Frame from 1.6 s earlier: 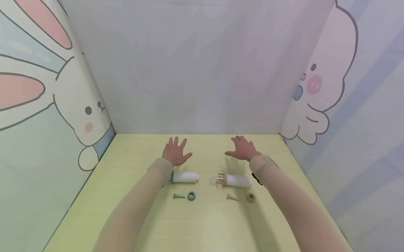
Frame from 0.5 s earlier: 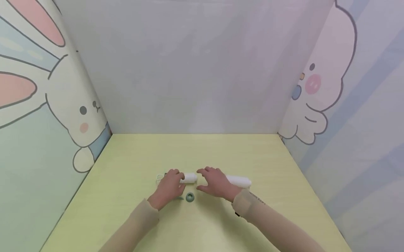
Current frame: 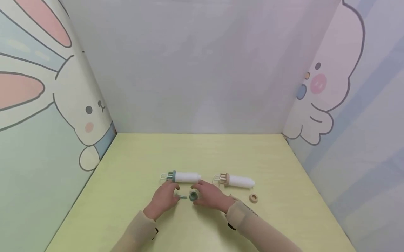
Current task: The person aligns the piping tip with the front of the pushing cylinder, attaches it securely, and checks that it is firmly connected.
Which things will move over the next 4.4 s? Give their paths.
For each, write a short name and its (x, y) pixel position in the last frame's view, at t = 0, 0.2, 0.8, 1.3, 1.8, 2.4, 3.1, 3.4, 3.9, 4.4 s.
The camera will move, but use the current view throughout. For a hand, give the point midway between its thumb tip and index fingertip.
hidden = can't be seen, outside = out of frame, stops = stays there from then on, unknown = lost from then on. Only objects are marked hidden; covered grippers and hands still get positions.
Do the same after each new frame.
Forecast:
teal piping tip: (182, 197) (182, 197) (181, 200) (183, 196) (190, 193) (193, 191) (197, 190) (199, 189) (203, 190) (204, 188)
teal coupler ring: (194, 196) (194, 196) (194, 198) (196, 197) (196, 193) (198, 191) (198, 190) stops
left hand: (177, 197) (178, 199) (177, 203) (178, 200) (186, 197) (192, 195) (194, 194) (195, 193) (198, 194) (198, 193)
right hand: (192, 199) (191, 200) (192, 202) (195, 199) (195, 197) (197, 196) (197, 194) stops

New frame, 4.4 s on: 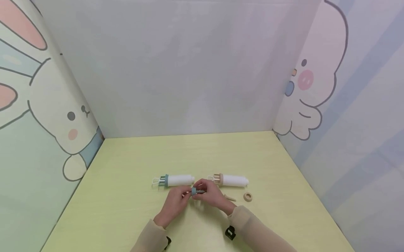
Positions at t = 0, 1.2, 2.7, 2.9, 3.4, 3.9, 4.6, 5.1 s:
white piping syringe with teal cap: (175, 181) (175, 181) (178, 182) (179, 182) (182, 183) (185, 183) stops
teal piping tip: (198, 191) (202, 193) (208, 185) (210, 183) stops
teal coupler ring: (194, 191) (197, 193) (203, 185) (205, 182) stops
left hand: (193, 196) (193, 194) (178, 183) (179, 185) (184, 186) (186, 186) stops
right hand: (192, 195) (195, 197) (201, 188) (203, 185) (203, 185) (203, 186) (203, 183) (203, 182)

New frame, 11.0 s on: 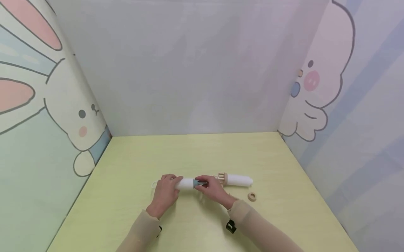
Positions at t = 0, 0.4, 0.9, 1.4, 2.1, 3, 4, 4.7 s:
beige piping tip: (233, 197) (233, 197) (233, 197) (233, 197) (233, 197) hidden (234, 198) (229, 189)
left hand: (179, 187) (177, 188) (177, 189) (178, 188) (180, 187) (219, 190) (229, 201) (226, 192)
right hand: (194, 185) (192, 187) (192, 188) (193, 187) (195, 187) (231, 184) (250, 196) (249, 191)

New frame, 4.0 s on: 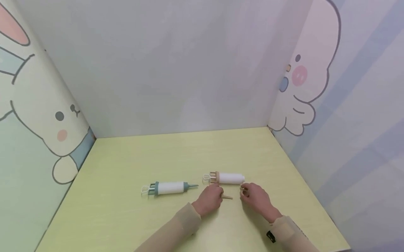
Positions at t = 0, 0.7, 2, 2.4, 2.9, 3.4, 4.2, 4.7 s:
beige piping tip: (227, 197) (221, 189) (220, 183) (222, 183) (222, 183) (224, 184) (226, 184) (227, 185)
beige coupler ring: (244, 192) (242, 188) (223, 182) (220, 181) stops
left hand: (222, 201) (218, 192) (219, 184) (220, 182) (218, 185) (218, 187) (220, 188) (221, 188)
right hand: (242, 194) (241, 190) (223, 184) (219, 183) (217, 184) (217, 184) stops

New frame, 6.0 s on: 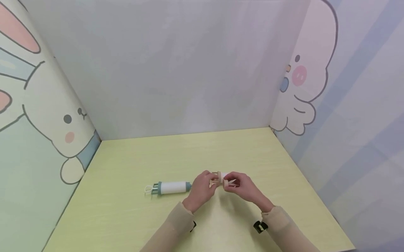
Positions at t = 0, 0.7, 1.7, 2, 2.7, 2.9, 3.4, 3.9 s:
white piping syringe with beige cap: (223, 176) (226, 177) (226, 177) (223, 174) (208, 174) (204, 178) (202, 182) (203, 182)
beige piping tip: (232, 185) (237, 187) (239, 186) (240, 186) (241, 181) (239, 181) (235, 182) (234, 183)
beige coupler ring: (226, 183) (231, 186) (233, 184) (234, 184) (235, 180) (233, 180) (229, 182) (228, 182)
left hand: (220, 183) (227, 177) (229, 179) (225, 177) (210, 177) (207, 181) (205, 185) (206, 185)
right hand: (224, 187) (230, 188) (233, 187) (233, 186) (235, 183) (233, 183) (229, 184) (227, 185)

